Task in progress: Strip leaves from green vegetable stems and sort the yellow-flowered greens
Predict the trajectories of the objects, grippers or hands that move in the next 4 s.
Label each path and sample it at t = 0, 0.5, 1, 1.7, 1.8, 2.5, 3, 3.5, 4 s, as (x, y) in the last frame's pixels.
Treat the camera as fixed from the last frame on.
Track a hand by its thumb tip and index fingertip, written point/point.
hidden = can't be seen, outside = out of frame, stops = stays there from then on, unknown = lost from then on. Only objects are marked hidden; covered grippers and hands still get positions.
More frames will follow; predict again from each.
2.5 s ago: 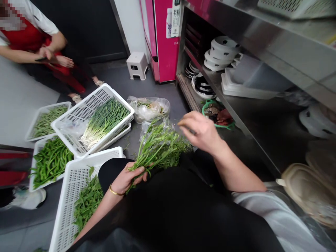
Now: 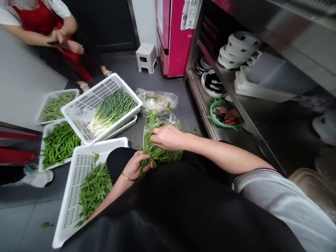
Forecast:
bunch of leafy green stems: (150, 146) (149, 145) (152, 147) (150, 150) (151, 151) (161, 145) (162, 146) (163, 145) (146, 145)
left hand: (151, 156)/(156, 158) (153, 152)/(155, 159) (146, 159)/(149, 162) (147, 163)/(147, 166) (148, 163)/(147, 165) (156, 157)/(156, 160) (157, 161)/(158, 163) (151, 161)/(151, 163) (139, 164)/(138, 167)
right hand: (154, 143)/(157, 143) (152, 137)/(153, 138) (186, 116)/(184, 116) (158, 139)/(159, 131) (158, 143)/(163, 138) (191, 116)/(185, 120) (167, 129)/(167, 130) (199, 109)/(197, 110) (203, 116)/(197, 114)

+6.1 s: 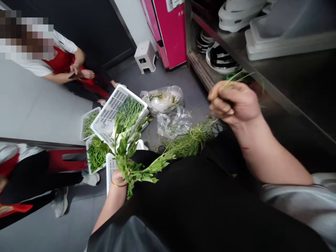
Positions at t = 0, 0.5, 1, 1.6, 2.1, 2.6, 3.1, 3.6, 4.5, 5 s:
bunch of leafy green stems: hidden hidden hidden (118, 140) (121, 138) (125, 136) (123, 133) (135, 138) (141, 144) (145, 143)
right hand: (210, 94)/(204, 102) (179, 132)/(170, 126) (150, 141)/(143, 143) (176, 123)/(177, 126) (150, 141)/(142, 142) (142, 153)/(146, 153) (159, 169)/(162, 167) (152, 130)/(158, 130) (155, 140)/(161, 137) (167, 112)/(165, 114)

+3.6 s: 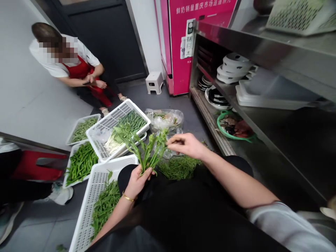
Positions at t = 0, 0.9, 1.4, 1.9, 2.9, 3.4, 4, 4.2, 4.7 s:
bunch of leafy green stems: (144, 150) (149, 157) (152, 157) (149, 156) (153, 153) (147, 153) (144, 158) (149, 157) (156, 145)
left hand: (152, 168)/(152, 173) (156, 176)/(155, 179) (155, 175)/(154, 179) (154, 173)/(152, 176) (158, 162)/(158, 162) (156, 168)/(153, 169) (152, 170)/(149, 172) (157, 170)/(153, 171) (165, 163)/(161, 164)
right hand: (169, 145)/(172, 145) (165, 155)/(171, 153) (181, 132)/(178, 133) (172, 142)/(172, 143) (166, 150)/(172, 153) (170, 150)/(170, 149) (180, 142)/(177, 145) (166, 163)/(167, 163) (168, 159)/(170, 162)

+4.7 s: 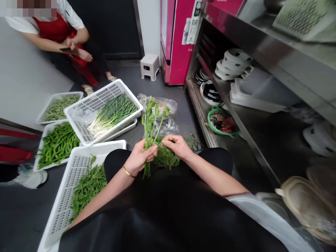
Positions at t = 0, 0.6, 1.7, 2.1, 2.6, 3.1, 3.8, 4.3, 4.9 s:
bunch of leafy green stems: (151, 130) (155, 136) (154, 137) (157, 142) (152, 141) (155, 143) (155, 141) (158, 147) (160, 146)
handful of plucked leafy shoots: hidden hidden (190, 149) (173, 154) (202, 144) (177, 150) (173, 154) (189, 143) (177, 168)
left hand: (159, 148)/(154, 149) (160, 156)/(160, 154) (160, 157)/(157, 157) (160, 160)/(160, 158) (157, 156)/(156, 157) (155, 153)/(158, 155) (154, 158)/(154, 157) (155, 164)/(154, 165) (161, 165)/(159, 166)
right hand: (162, 144)/(163, 148) (167, 142)/(167, 142) (180, 136)/(177, 142) (173, 144)/(172, 146) (195, 127)/(193, 133) (173, 140)/(173, 139) (177, 149)/(178, 147) (187, 129)/(186, 133) (163, 162)/(166, 163)

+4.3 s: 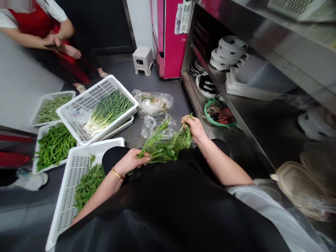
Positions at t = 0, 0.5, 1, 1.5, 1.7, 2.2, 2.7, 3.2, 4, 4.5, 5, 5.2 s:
bunch of leafy green stems: (153, 141) (156, 140) (146, 137) (135, 153) (134, 144) (148, 136) (154, 140) (151, 133) (154, 133) (149, 140) (153, 140) (154, 138)
handful of plucked leafy shoots: (185, 136) (174, 161) (183, 138) (36, 204) (60, 193) hidden hidden hidden hidden hidden hidden hidden
handful of plucked leafy shoots: hidden hidden hidden hidden hidden (184, 143) (171, 148) (177, 138) (179, 142) (179, 144) (164, 155) (169, 155)
left hand: (151, 159)/(151, 160) (157, 159)/(156, 161) (152, 154)/(151, 156) (140, 153)/(141, 154) (138, 157)/(139, 156) (152, 151)/(150, 151) (158, 155)/(161, 152) (153, 146)/(154, 149) (149, 152)/(147, 157) (148, 156)/(149, 158) (156, 153)/(154, 157) (155, 154)/(151, 160)
right hand: (182, 121)/(181, 126) (159, 156)/(162, 157) (178, 117)/(177, 121) (80, 154)/(86, 152) (152, 143)/(152, 143) (173, 129)/(174, 134) (163, 135)/(160, 134) (172, 129)/(168, 125) (194, 107)/(189, 107) (164, 142)/(165, 142) (160, 149)/(163, 150) (162, 137)/(165, 143)

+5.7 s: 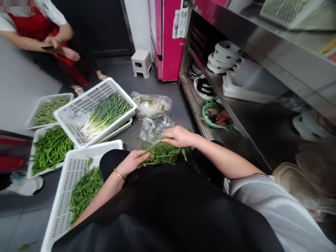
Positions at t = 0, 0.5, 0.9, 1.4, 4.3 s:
bunch of leafy green stems: (151, 146) (151, 153) (150, 148) hidden hidden
handful of plucked leafy shoots: (181, 151) (163, 159) (177, 137) (153, 134) hidden
pile of thin green stem trimmings: (165, 154) (165, 154) (165, 154) (165, 154) (165, 134)
left hand: (152, 155)/(154, 158) (157, 156)/(153, 162) (152, 146)/(153, 153) (147, 130)/(150, 120) (155, 133)/(156, 133)
right hand: (161, 141)/(166, 143) (154, 151)/(155, 151) (175, 116)/(175, 124) (149, 109)/(150, 119) unknown

